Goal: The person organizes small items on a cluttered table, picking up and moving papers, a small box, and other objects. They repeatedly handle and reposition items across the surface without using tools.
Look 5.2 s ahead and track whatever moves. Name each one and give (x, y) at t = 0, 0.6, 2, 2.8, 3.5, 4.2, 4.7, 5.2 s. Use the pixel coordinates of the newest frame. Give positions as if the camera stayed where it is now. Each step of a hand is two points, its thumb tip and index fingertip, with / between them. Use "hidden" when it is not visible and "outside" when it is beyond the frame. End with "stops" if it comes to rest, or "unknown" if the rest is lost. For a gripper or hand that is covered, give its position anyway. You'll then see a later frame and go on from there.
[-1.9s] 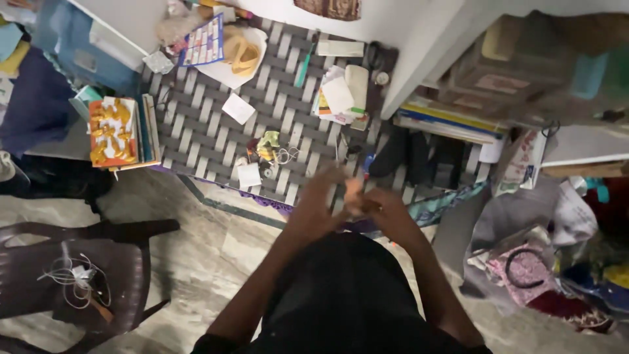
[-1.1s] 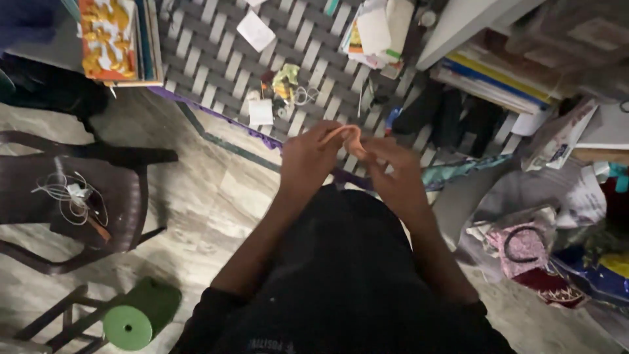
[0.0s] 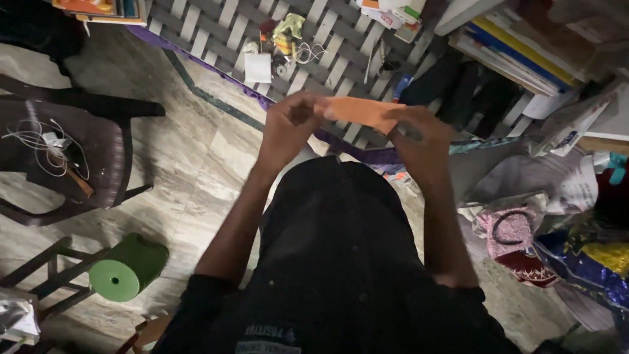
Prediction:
orange strip: (362, 112) (282, 90) (260, 116) (208, 72) (211, 77) (207, 61) (210, 71) (217, 69)
left hand: (324, 110)/(326, 100) (281, 109)/(264, 94) (246, 102)/(249, 90) (198, 73)/(183, 26) (195, 58)/(195, 47) (193, 74)/(188, 52) (185, 69)/(180, 43) (205, 57)/(209, 38)
right hand: (385, 129)/(387, 110) (361, 137)/(366, 106) (267, 118)/(270, 101) (223, 87)/(221, 64) (217, 76)/(220, 68) (225, 64)/(216, 50) (216, 64)/(230, 36) (216, 72)/(224, 44)

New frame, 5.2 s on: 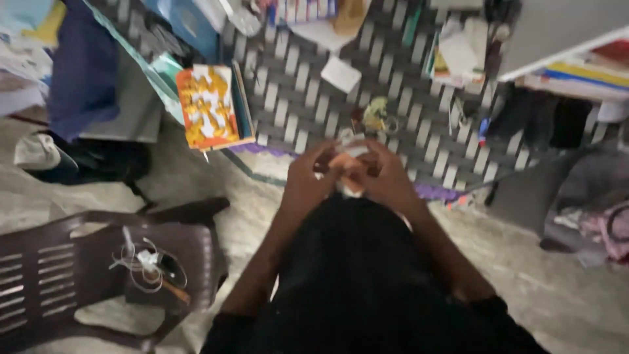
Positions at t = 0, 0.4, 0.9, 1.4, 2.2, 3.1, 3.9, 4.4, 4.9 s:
orange strip: (349, 169) (363, 163) (360, 158) (355, 163) (353, 165) outside hidden hidden hidden
left hand: (341, 163)/(339, 146) (353, 163)/(357, 145) (354, 166)/(339, 132) (358, 170)/(334, 125) (348, 171)/(337, 143) outside unknown
right hand: (348, 172)/(349, 147) (374, 168)/(376, 156) (372, 164)/(377, 154) (371, 171)/(371, 155) (395, 139)/(412, 107) (401, 161)/(395, 153) (437, 196)/(434, 186) (461, 215)/(464, 208) (556, 156)/(597, 149)

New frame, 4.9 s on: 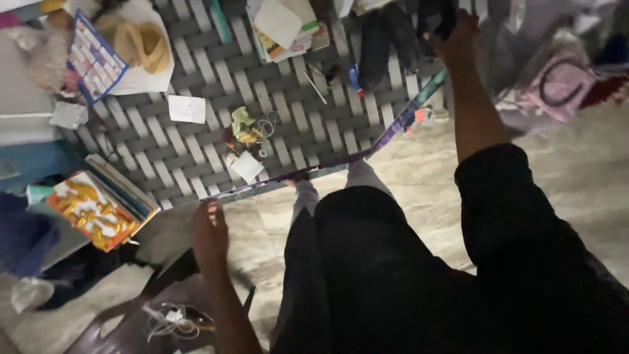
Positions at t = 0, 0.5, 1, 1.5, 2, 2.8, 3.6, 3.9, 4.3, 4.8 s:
small white folded paper: (247, 167) (247, 167) (247, 167) (247, 167) (233, 176) (224, 177) (218, 162) (251, 173) (262, 177) (204, 207)
white paper slip with markings: (187, 109) (187, 109) (187, 109) (187, 109) (187, 109) (187, 109) (187, 109) (175, 119) (174, 127) (179, 199)
left hand: (220, 210)/(217, 203) (285, 208)/(273, 200) (295, 213)/(282, 204) (276, 215)/(266, 207) (238, 182)/(211, 175) (220, 190)/(215, 184) (186, 163)/(183, 159) (187, 125)/(153, 124) (177, 132)/(170, 125) (177, 216)/(176, 206)
right hand: (423, 36)/(456, 2) (405, 37)/(437, 9) (404, 32)/(427, 8) (369, 95)/(398, 70) (260, 172)/(249, 158) (224, 188)/(225, 164) (217, 167)/(217, 153) (250, 174)/(254, 167) (262, 181)/(264, 161) (203, 197)/(202, 193)

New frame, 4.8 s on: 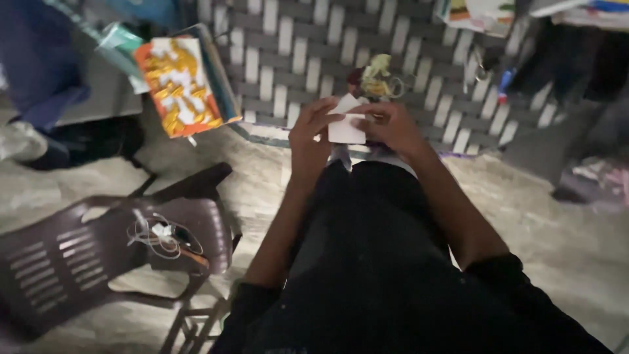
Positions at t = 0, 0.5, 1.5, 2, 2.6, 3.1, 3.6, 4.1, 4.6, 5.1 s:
small white folded paper: (347, 130) (356, 143) (375, 138) (396, 151) (420, 166) (400, 153) (379, 140) (353, 89) (335, 142) (336, 113)
white paper slip with markings: (349, 108) (363, 124) (362, 130) (399, 170) (401, 156) (381, 122) (366, 125) (348, 63) (333, 120) (375, 109)
left hand: (323, 125)/(339, 114) (353, 140)/(339, 125) outside outside outside outside outside outside (323, 142)/(302, 109) (326, 104)/(335, 99)
right hand: (359, 120)/(353, 115) (372, 136)/(374, 112) (378, 136)/(372, 121) (409, 168)/(404, 152) (421, 158)/(415, 141) (397, 133)/(395, 110) (381, 132)/(379, 117) (354, 79)/(359, 65) (342, 135)/(350, 111) (388, 112)/(388, 102)

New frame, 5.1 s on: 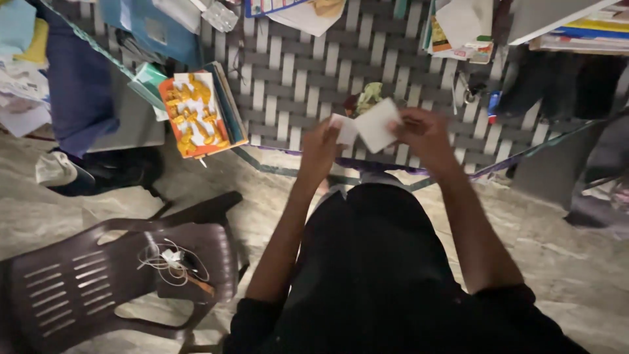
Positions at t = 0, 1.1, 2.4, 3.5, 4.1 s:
small white folded paper: (343, 130) (370, 126) (368, 80) (367, 27) (367, 27)
white rectangular case: (482, 17) (482, 17) (482, 17) outside outside
stack of papers and cards: (453, 34) (453, 34) (453, 34) outside outside
left hand: (335, 120)/(342, 118) (347, 123)/(344, 118) (358, 84)/(349, 77) (498, 8)/outside (490, 7)/outside
right hand: (389, 127)/(389, 118) (393, 113)/(388, 103) (487, 56)/(492, 46) (535, 12)/outside (554, 1)/outside

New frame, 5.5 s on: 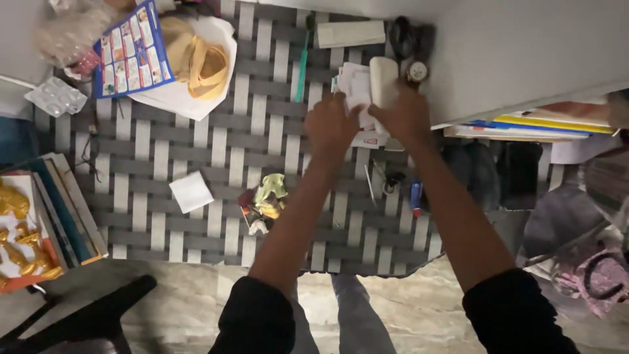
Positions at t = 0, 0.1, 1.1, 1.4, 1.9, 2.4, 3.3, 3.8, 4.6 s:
white rectangular case: (384, 84) (386, 85) (385, 91) (373, 89) (383, 93) (401, 95) (369, 85) (370, 92) (324, 134)
plain white card: hidden hidden hidden (338, 111) (337, 102) (365, 90) hidden hidden hidden
stack of papers and cards: (360, 98) (363, 100) (352, 108) (355, 116) stops
left hand: (357, 112)/(343, 102) (356, 112)/(344, 102) (357, 117)/(340, 108) (332, 109)/(328, 87) (335, 101)/(325, 90) (361, 85)/(341, 76) (316, 123)/(314, 118) (270, 237)/(268, 225) (186, 203)/(168, 194)
right hand: (370, 109)/(394, 86) (375, 109)/(396, 85) (372, 116)/(412, 81) (357, 119)/(389, 85) (373, 110)/(404, 73) (394, 108)/(432, 78) (353, 106)/(391, 69) (359, 109)/(395, 96) (328, 341)/(328, 325)

